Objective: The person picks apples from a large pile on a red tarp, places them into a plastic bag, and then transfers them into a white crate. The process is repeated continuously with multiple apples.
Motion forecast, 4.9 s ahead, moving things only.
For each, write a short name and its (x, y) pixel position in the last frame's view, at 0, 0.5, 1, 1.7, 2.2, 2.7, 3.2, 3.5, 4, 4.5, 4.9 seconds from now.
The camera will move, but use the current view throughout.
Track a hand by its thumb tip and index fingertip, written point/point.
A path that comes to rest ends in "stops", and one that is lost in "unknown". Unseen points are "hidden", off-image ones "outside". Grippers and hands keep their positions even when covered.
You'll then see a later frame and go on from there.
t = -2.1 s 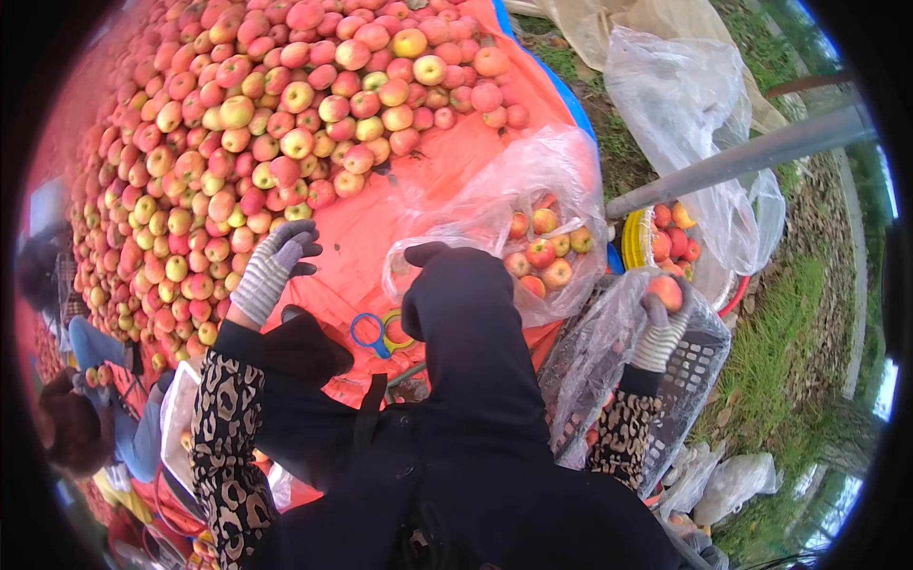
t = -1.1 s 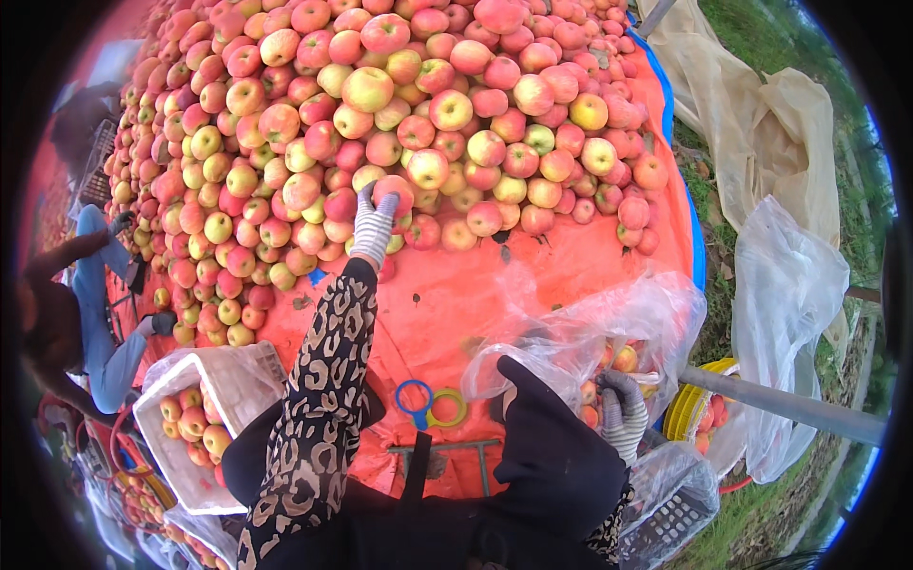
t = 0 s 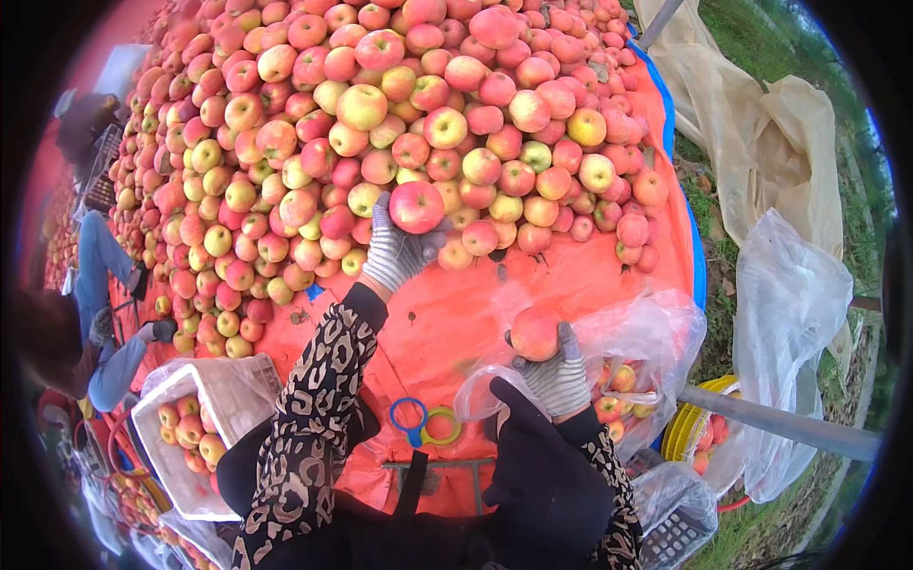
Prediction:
pink and yellow apple: (535, 333) (482, 358) (225, 441) hidden hidden hidden hidden hidden hidden hidden hidden
bright red apple: (417, 207) (321, 291) (193, 416) (154, 436) hidden hidden hidden hidden hidden hidden hidden
pale yellow blushed apple: hidden hidden hidden hidden (230, 279) (234, 290) (182, 434) (202, 444) stops
red and yellow-green apple: hidden hidden hidden hidden hidden hidden hidden hidden hidden (287, 327) (366, 390)
left hand: (375, 193)/(417, 204) (265, 287)/(350, 275) (178, 432)/(200, 406) (179, 431)/(156, 430) (251, 288)/(222, 270) (214, 300)/(232, 283) (186, 428)/(169, 426) (205, 400)/(179, 390) (279, 323)/(252, 302) (257, 325)/(295, 310) (258, 295)/(241, 272)
right hand: (558, 325)/(527, 321) (496, 359)/(487, 315) (262, 486)/(219, 437) (374, 475)/(350, 441) (411, 459)/(396, 420) (411, 451)/(396, 409) (421, 465)/(409, 423) (433, 462)/(416, 417) (443, 443)/(433, 402) (388, 389)/(392, 368) (363, 395)/(367, 357)

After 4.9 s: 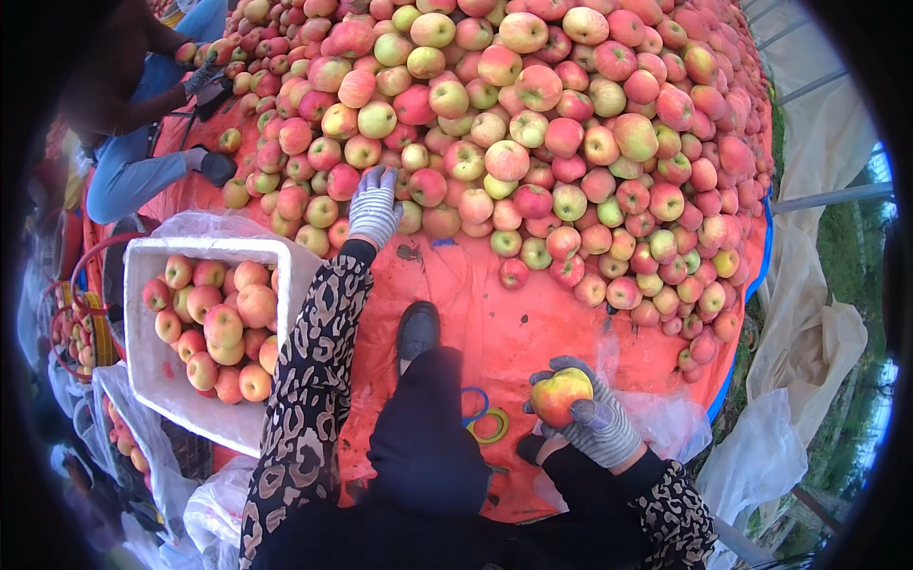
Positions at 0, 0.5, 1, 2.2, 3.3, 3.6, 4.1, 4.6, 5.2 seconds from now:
red and yellow-green apple: (561, 396) (575, 391) (591, 422) (662, 486) (646, 428) (676, 367) (647, 374) (625, 393) (631, 430)
red streaked apple: hidden (410, 208) (240, 328) hidden hidden hidden hidden hidden hidden
left hand: (396, 207)/(394, 173) (389, 204)/(408, 196) (206, 317)/(250, 295) (567, 337)/(577, 285) (452, 269)/(457, 256) (551, 311)/(544, 285) (633, 376)/(655, 342) (626, 395)/(625, 362) (614, 369)/(618, 342)
right hand: (579, 406)/(558, 363) (598, 414)/(576, 356) (611, 453)/(593, 370) (677, 501)/(662, 472) (656, 461)/(656, 436) (701, 379)/(685, 349) (674, 375)/(665, 342) (604, 407)/(656, 370) (653, 436)/(635, 408)

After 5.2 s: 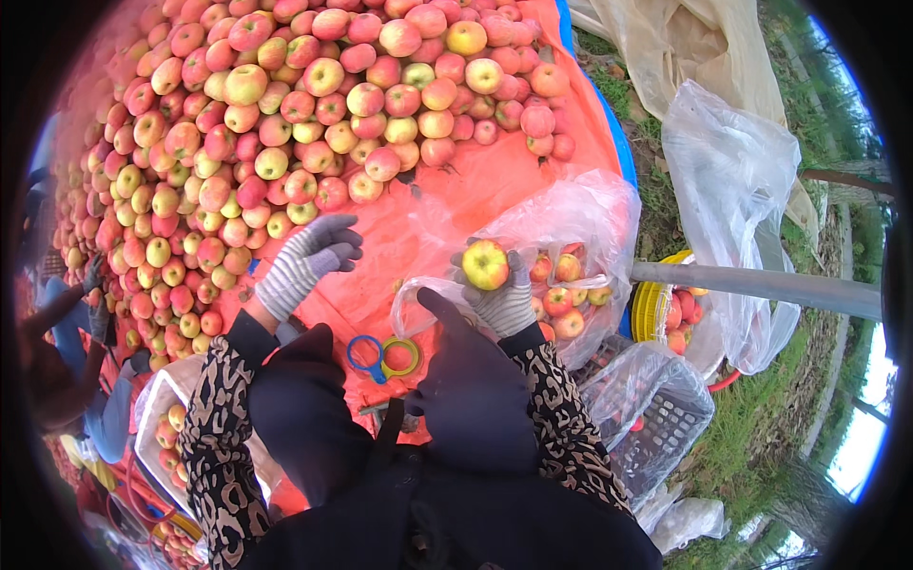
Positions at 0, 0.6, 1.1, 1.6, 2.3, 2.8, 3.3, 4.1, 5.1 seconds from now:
red and yellow-green apple: (485, 265) (560, 261) hidden hidden hidden hidden hidden hidden hidden
small red apple: hidden hidden (216, 328) (222, 318) (235, 298) (260, 281) (294, 297) (362, 285) (644, 367)
small yellow apple: hidden hidden (186, 329) (186, 329) (186, 329) (186, 329) (193, 334) (271, 325) (611, 357)
left hand: (345, 250)/(354, 220) (251, 298)/(256, 287) (247, 330)/(229, 333) (237, 316)/(214, 314) (218, 305)/(230, 297) (214, 291)/(206, 286) (193, 319)/(194, 323) (176, 344)/(190, 286) (158, 328)/(177, 282)
right hand: (514, 250)/(472, 242) (548, 266)/(567, 253) (528, 222)/(525, 205) (392, 269)/(376, 257) (314, 292)/(310, 285) (252, 262)/(256, 261) (292, 277)/(294, 275) (450, 257)/(313, 237) (662, 365)/(635, 342)

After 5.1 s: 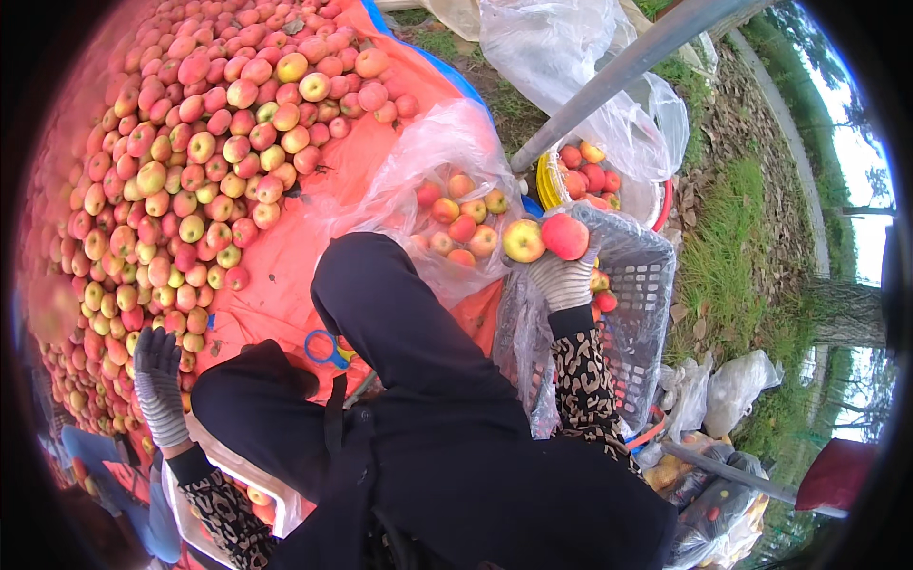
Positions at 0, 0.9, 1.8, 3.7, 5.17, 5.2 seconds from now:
small red apple: (565, 237) (595, 295) hidden hidden hidden hidden
large pink-streaked yellow apple: hidden hidden hidden (206, 302) (193, 260) (189, 241)
left hand: (135, 361)/(144, 330) (136, 367)/(142, 338) (153, 434)/(172, 397) (180, 303)/(204, 289) (156, 353)/(172, 317) (151, 350)/(167, 312)
right hand: (580, 225)/(546, 222) (607, 305)/(609, 275) (298, 276)/(273, 236) (252, 294)/(246, 265) (181, 261)/(195, 244) (177, 240)/(192, 234)

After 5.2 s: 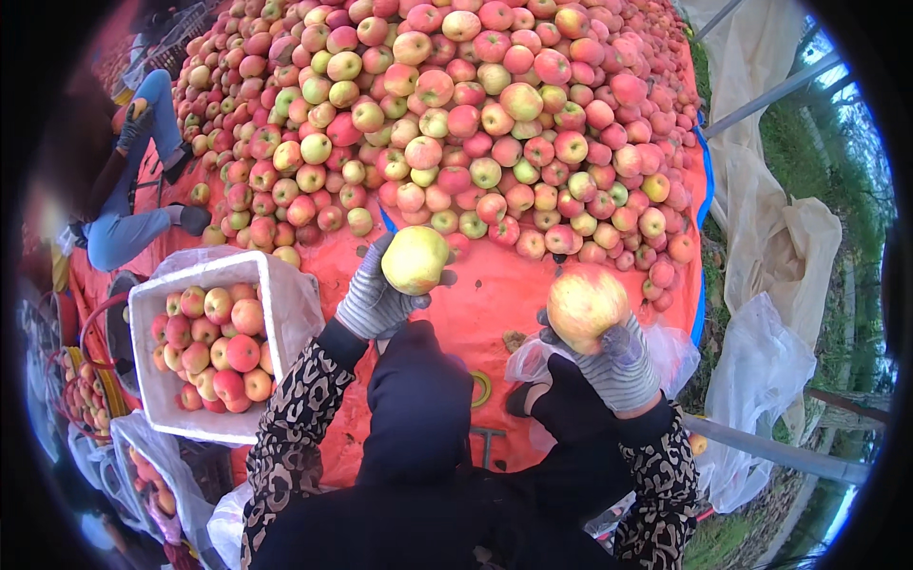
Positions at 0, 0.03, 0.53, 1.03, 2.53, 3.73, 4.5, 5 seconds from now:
large pink-streaked yellow apple: (588, 306) (609, 299) (673, 400) (701, 434) (689, 462) hidden hidden hidden
yellow-green apple: (415, 259) (428, 259) (596, 357) (634, 373) (705, 441) hidden hidden hidden
yellow apple with red blush: hidden hidden hidden hidden hidden hidden (358, 225) (380, 239)
left hand: (385, 236)/(429, 231) (396, 237)/(440, 229) (602, 428)/(653, 340) (671, 413)/(683, 367) (571, 281)/(570, 275) (200, 336)/(166, 325) (374, 235)/(347, 215) (362, 232)/(387, 230)
right hand: (616, 326)/(575, 275) (640, 319)/(588, 272) (706, 423)/(659, 358) (711, 455)/(700, 406) (687, 478)/(686, 450) (696, 400)/(710, 381) (555, 402)/(545, 374) (552, 375)/(540, 350)

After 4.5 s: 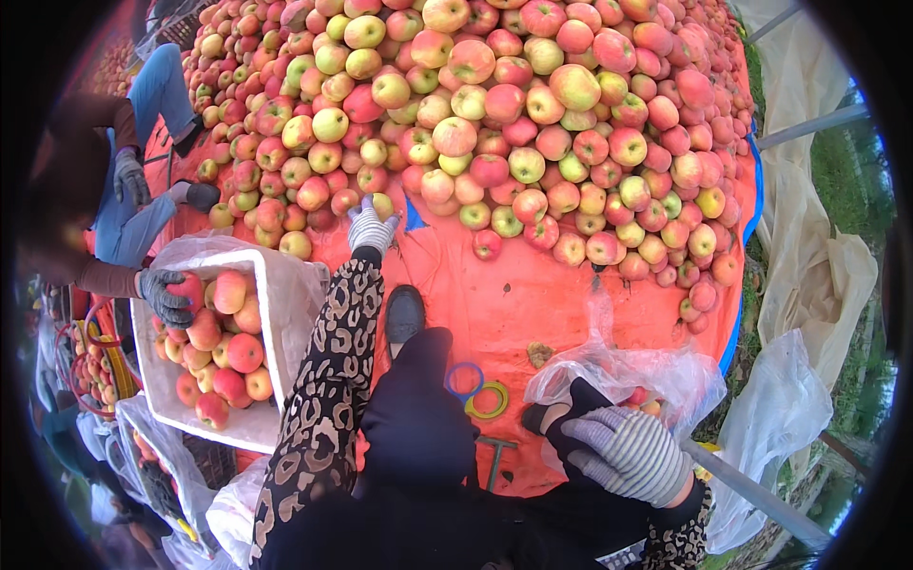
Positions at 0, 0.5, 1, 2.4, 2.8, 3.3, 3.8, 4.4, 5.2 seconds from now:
yellow apple with red blush: (379, 208) (401, 231) (475, 294) (710, 407) (679, 470) (653, 449) (676, 420) (678, 430) (673, 465)
dull red apple: hidden hidden hidden (551, 286) (661, 450) hidden hidden hidden hidden
left hand: (396, 220)/(367, 195) (381, 222)/(410, 220) (452, 279)/(463, 263) (550, 314)/(559, 265) (671, 436)/(690, 401) (627, 369)/(629, 349) (665, 434)/(671, 396) (661, 458)/(706, 395) (659, 315)/(656, 308)
right hand: (577, 460)/(572, 430) (580, 433)/(572, 402) (512, 298)/(493, 292) (740, 430)/(704, 375) (689, 480)/(689, 451) (661, 461)/(660, 442) (647, 436)/(713, 409) (646, 443)/(713, 418) (675, 481)/(689, 449)

